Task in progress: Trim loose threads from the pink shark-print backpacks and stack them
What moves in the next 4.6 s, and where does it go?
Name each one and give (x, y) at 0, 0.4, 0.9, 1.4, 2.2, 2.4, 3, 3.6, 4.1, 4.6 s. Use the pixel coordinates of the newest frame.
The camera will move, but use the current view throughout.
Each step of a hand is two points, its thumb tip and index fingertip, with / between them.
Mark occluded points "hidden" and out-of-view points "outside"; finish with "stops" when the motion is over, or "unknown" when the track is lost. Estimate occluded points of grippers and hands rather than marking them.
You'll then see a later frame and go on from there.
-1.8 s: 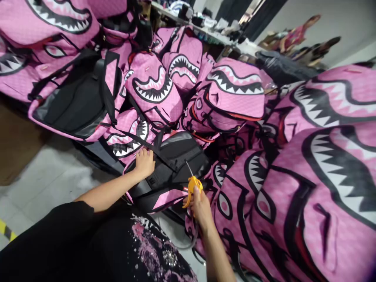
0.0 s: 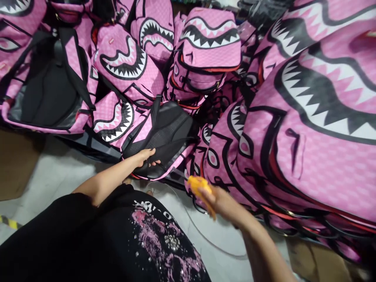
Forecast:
yellow air blow gun: (199, 186) (192, 183) (165, 165) (167, 167) (167, 175) (169, 174) (144, 198) (142, 175) (149, 183) (163, 177)
pink shark-print backpack: (162, 141) (163, 134) (165, 126) (163, 128) (167, 124) (165, 127) (166, 125) (165, 118) (173, 116) (176, 114)
left hand: (188, 149)/(190, 152) (197, 157)/(198, 148) (182, 147)/(184, 138) (171, 130)/(173, 138) (167, 127)/(174, 137) (164, 127)/(166, 138) (167, 128)/(172, 138) (168, 148)/(168, 142) (171, 169)/(186, 164) (190, 165)/(193, 152)
right hand: (235, 183)/(235, 193) (219, 190)/(223, 193) (190, 183)/(197, 180) (193, 180)/(198, 175) (192, 187)/(196, 186) (193, 185)/(196, 184) (167, 212)/(171, 209) (163, 196)/(166, 195) (166, 205)/(168, 201) (179, 201)/(181, 197)

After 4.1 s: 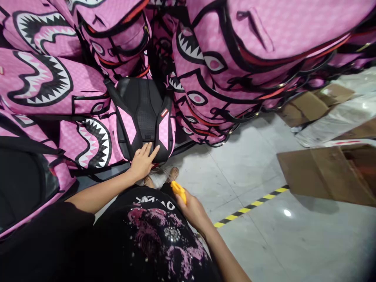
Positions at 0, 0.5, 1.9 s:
yellow air blow gun: (179, 191) (185, 176) (178, 178)
left hand: (184, 164)/(191, 149) (195, 146)/(188, 135) unknown
right hand: (207, 192)/(205, 188) (213, 179)/(212, 176) (203, 169)/(201, 174)

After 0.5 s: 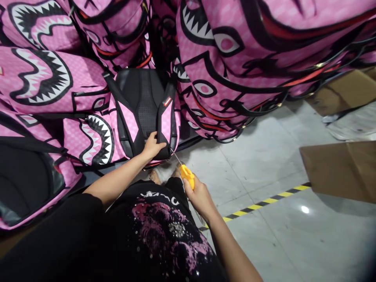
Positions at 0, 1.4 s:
yellow air blow gun: (187, 175) (179, 177)
right hand: (216, 180)/(216, 175) (205, 170)/(204, 173)

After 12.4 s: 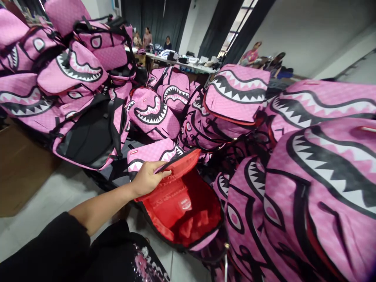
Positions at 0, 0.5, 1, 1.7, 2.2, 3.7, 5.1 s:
yellow air blow gun: hidden (223, 241) (173, 223) (182, 179) (179, 173) (203, 160) (214, 204)
pink shark-print backpack: (176, 196) (221, 189) (242, 114) stops
pink shark-print backpack: hidden (145, 178) (159, 184) (172, 189) (173, 190) (177, 179) (173, 179)
left hand: (203, 174)/(205, 174) (162, 160)/(163, 157) unknown

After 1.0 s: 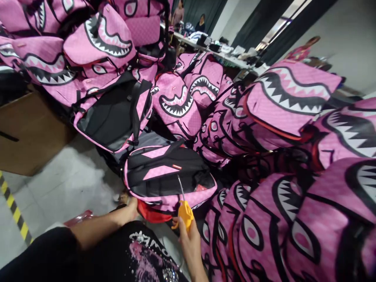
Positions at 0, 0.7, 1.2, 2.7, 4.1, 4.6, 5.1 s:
yellow air blow gun: (186, 214) (198, 173) (195, 165) (222, 158) (229, 205) (228, 194) (177, 221)
pink shark-print backpack: (177, 174) (185, 179) (185, 180) (191, 171) (188, 170) (190, 170) (190, 165)
right hand: (212, 217)/(212, 212) (231, 176)/(236, 178) (223, 170)/(229, 171) (239, 169)/(244, 171) (262, 218)/(267, 220) (262, 210)/(263, 212) (212, 255)/(213, 243)

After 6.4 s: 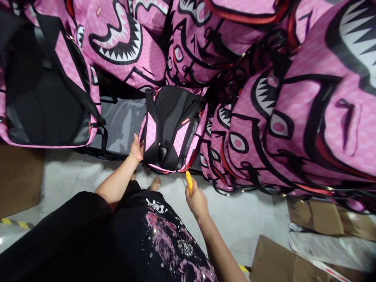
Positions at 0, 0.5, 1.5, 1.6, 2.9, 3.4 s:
yellow air blow gun: (189, 181) (182, 185) (168, 194) (170, 191) (161, 164) hidden
pink shark-print backpack: (173, 129) (172, 126) (156, 133) (156, 133) (171, 133) (166, 128)
left hand: (167, 133)/(185, 136) (185, 149)/(184, 142) (192, 185)/(191, 186) (185, 186)/(189, 179) (203, 112)/(195, 116) (193, 103)/(184, 113)

